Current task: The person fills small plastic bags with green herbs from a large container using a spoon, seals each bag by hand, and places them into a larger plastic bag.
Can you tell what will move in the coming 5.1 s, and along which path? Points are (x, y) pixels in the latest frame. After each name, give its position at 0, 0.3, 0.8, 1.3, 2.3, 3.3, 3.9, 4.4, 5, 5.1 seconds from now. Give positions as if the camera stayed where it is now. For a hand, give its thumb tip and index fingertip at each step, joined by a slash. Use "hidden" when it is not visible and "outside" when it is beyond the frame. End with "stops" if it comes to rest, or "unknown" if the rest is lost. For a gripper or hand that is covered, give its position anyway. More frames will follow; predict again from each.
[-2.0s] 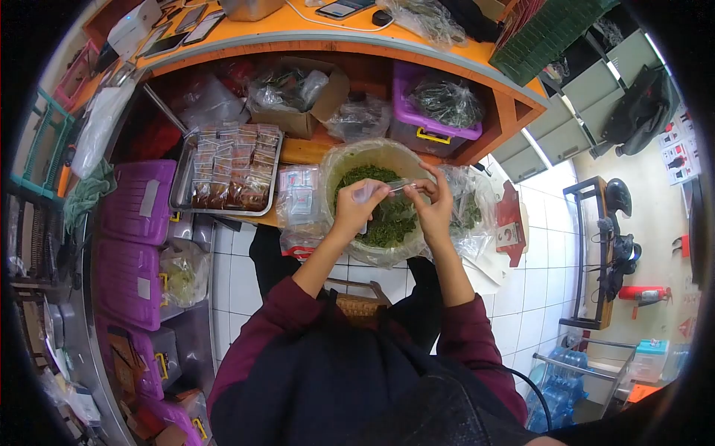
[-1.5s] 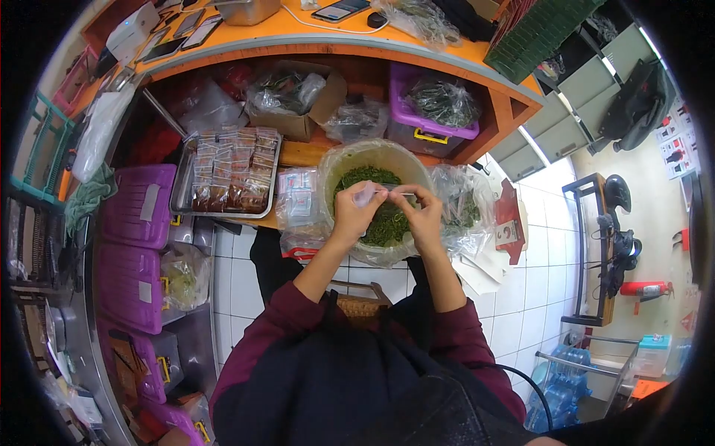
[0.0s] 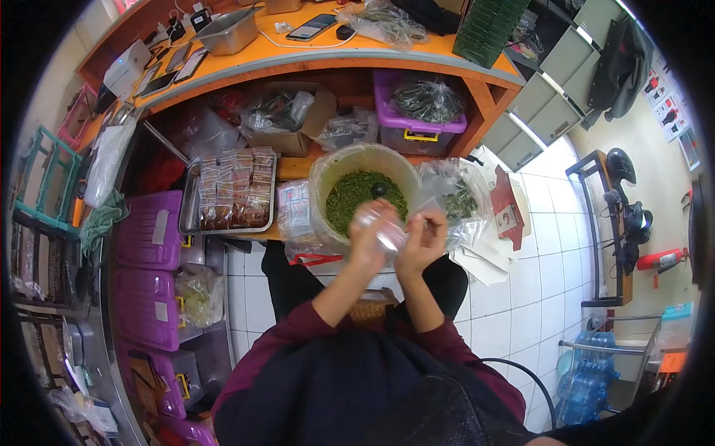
black long-handled spoon: (378, 193) (378, 193) (378, 193) (378, 193) (378, 193) (352, 187) (389, 166) hidden hidden hidden
bunch of small empty zip bags: (382, 231) (359, 230) (363, 227) (373, 241) (314, 236) (256, 207) (354, 191) (355, 191) (340, 194) (340, 195)
small clear zip bag: (420, 214) (401, 230) (384, 212) (384, 222) (329, 225) (264, 194) (364, 183) (363, 182) (372, 186) (373, 188)
left hand: (387, 217)/(376, 201) (375, 211)/(368, 201) (381, 223)/(380, 223) (379, 241)/(368, 235) (341, 232)/(331, 208) (280, 197)/(268, 187) (373, 194)/(357, 180) (374, 192)/(358, 175) (363, 183)/(365, 181) (363, 185)/(365, 183)
right hand: (417, 214)/(423, 213) (410, 214)/(414, 214) (386, 228)/(393, 229) (394, 234)/(399, 240) (367, 215)/(366, 219) (347, 198)/(347, 206) (392, 171)/(390, 160) (390, 195)/(380, 180) (386, 182)/(389, 178) (387, 185)/(390, 183)

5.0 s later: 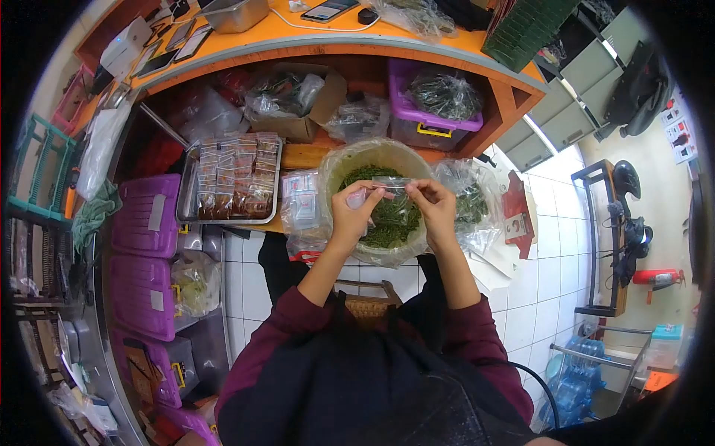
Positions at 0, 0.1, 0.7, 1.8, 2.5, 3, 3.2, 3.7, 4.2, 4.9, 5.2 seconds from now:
black long-handled spoon: hidden hidden (395, 197) (395, 197) (395, 197) (387, 204) (384, 207) (378, 212) (385, 169) (384, 183) (397, 185)
bunch of small empty zip bags: (356, 198) (357, 200) (358, 217) (354, 225) (381, 242) (355, 214) (368, 224) (285, 189) (267, 190) (271, 194) (317, 192)
small clear zip bag: (393, 193) (394, 196) (388, 220) (477, 223) hidden hidden hidden hidden hidden hidden hidden
small clear zip bag: hidden hidden hidden (397, 233) (394, 233) (384, 221) (391, 216) (307, 178) (285, 178) (290, 184) (337, 183)
left hand: (383, 189)/(384, 186) (384, 192)/(385, 188) (382, 206)/(381, 205) (370, 203)/(367, 204) (391, 240)/(384, 241) (372, 216)/(375, 203) (396, 230)/(400, 204) (317, 181)/(302, 162) (296, 176)/(282, 162) (300, 186)/(288, 170) (341, 190)/(331, 173)
right hand: (408, 189)/(411, 185) (409, 192)/(412, 190) (393, 209)/(395, 208) (417, 244)/(418, 241) (393, 248)/(400, 247) (404, 219)/(412, 227) (405, 200)/(410, 218) (392, 205)/(381, 202) (379, 179)/(380, 174) (372, 196)/(371, 199) (383, 193)/(381, 197)

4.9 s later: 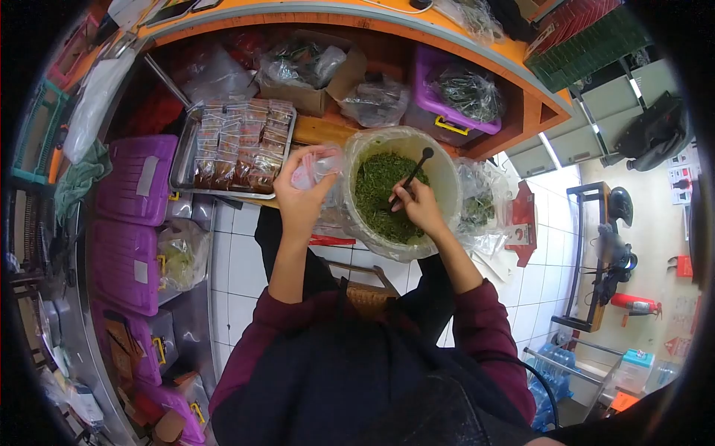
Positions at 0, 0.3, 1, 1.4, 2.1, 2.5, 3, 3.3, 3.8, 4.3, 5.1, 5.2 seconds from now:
black long-handled spoon: (411, 176) (422, 180) (455, 200) hidden hidden hidden (415, 184) (415, 184) (415, 184) (415, 184) (403, 183) (402, 183)
bunch of small empty zip bags: (301, 176) (350, 180) (391, 187) (393, 190) (389, 197) (389, 206) (404, 217) (406, 219) (366, 213) (401, 221) stops
small clear zip bag: (324, 167) (373, 173) (411, 181) (413, 179) (421, 201) (485, 208) hidden hidden hidden hidden hidden hidden
left hand: (336, 172)/(324, 151) (377, 181)/(369, 161) (410, 195)/(398, 177) (416, 183)/(398, 159) (414, 189)/(411, 187) (407, 194)/(405, 178) (424, 202)/(419, 205) (425, 202)/(426, 204) (371, 176)/(370, 167) (417, 223)/(413, 223) (423, 220)/(426, 204) (429, 224)/(435, 200)
right hand: (398, 189)/(396, 191) (408, 186)/(404, 190) (447, 203)/(448, 184) (430, 190)/(430, 183) (423, 193)/(423, 189) (492, 197)/(500, 189) (422, 218)/(431, 201) (428, 222)/(435, 213) (452, 224)/(451, 223) (421, 232)/(425, 233) (437, 210)/(439, 216) (439, 199)/(438, 211)

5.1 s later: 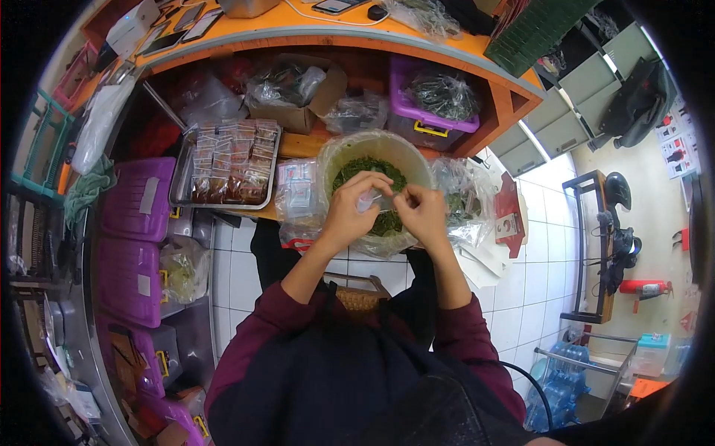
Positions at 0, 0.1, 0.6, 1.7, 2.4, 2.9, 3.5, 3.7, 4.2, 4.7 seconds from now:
black long-handled spoon: (374, 180) (373, 180) (371, 182) (433, 155) hidden hidden hidden (392, 185) stops
bunch of small empty zip bags: (365, 201) (362, 201) (285, 171) (362, 178) (367, 182) (358, 190) (363, 202) (362, 213) (378, 214) (369, 200)
small clear zip bag: (385, 202) (384, 193) (303, 160) (381, 170) (382, 173) (389, 179) (392, 202) (432, 205) hidden hidden
left hand: (384, 204)/(385, 188) (388, 205)/(388, 181) (315, 165)/(303, 149) (382, 185)/(372, 168) (389, 182)/(373, 160) (384, 173)/(385, 175) (390, 191)/(388, 190) (370, 185)/(369, 178) (404, 210)/(399, 201) (392, 192)/(389, 192)
right hand: (399, 195)/(403, 202) (398, 183)/(398, 195) (374, 186)/(371, 182) (433, 151)/(434, 142) (400, 179)/(396, 171) (403, 174)/(404, 176) (396, 191)/(397, 191) (446, 189)/(444, 188) (406, 212)/(409, 201) (411, 212)/(412, 203)

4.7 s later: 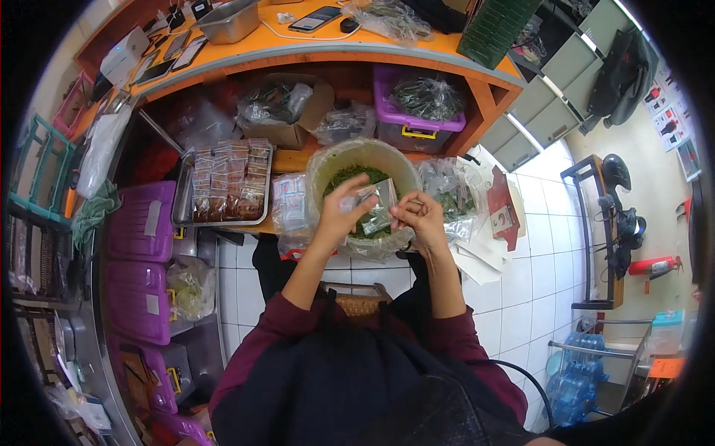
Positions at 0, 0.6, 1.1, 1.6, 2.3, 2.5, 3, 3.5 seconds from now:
black long-handled spoon: (377, 188) (377, 188) (377, 188) (363, 196) (346, 205) (357, 207) (361, 166) (346, 184)
bunch of small empty zip bags: (351, 203) (321, 197) (345, 216) (328, 206) (285, 196) (273, 201) (256, 200) (248, 196)
small clear zip bag: (378, 206) (368, 196) (348, 193) (348, 189) (294, 172) (279, 176) (256, 177) (258, 183)
left hand: (372, 193)/(369, 193) (334, 177)/(328, 177) (357, 210)/(353, 212) (343, 213)/(342, 206) (284, 161)/(282, 152) (263, 169)/(267, 163) (259, 169)/(252, 167) (267, 180)/(255, 172)
right hand: (393, 211)/(394, 202) (387, 209)/(389, 206) (362, 217)/(368, 212) (349, 209)/(361, 212) (366, 201)/(356, 194) (372, 202)/(361, 194) (352, 173)/(355, 174) (339, 198)/(339, 203)

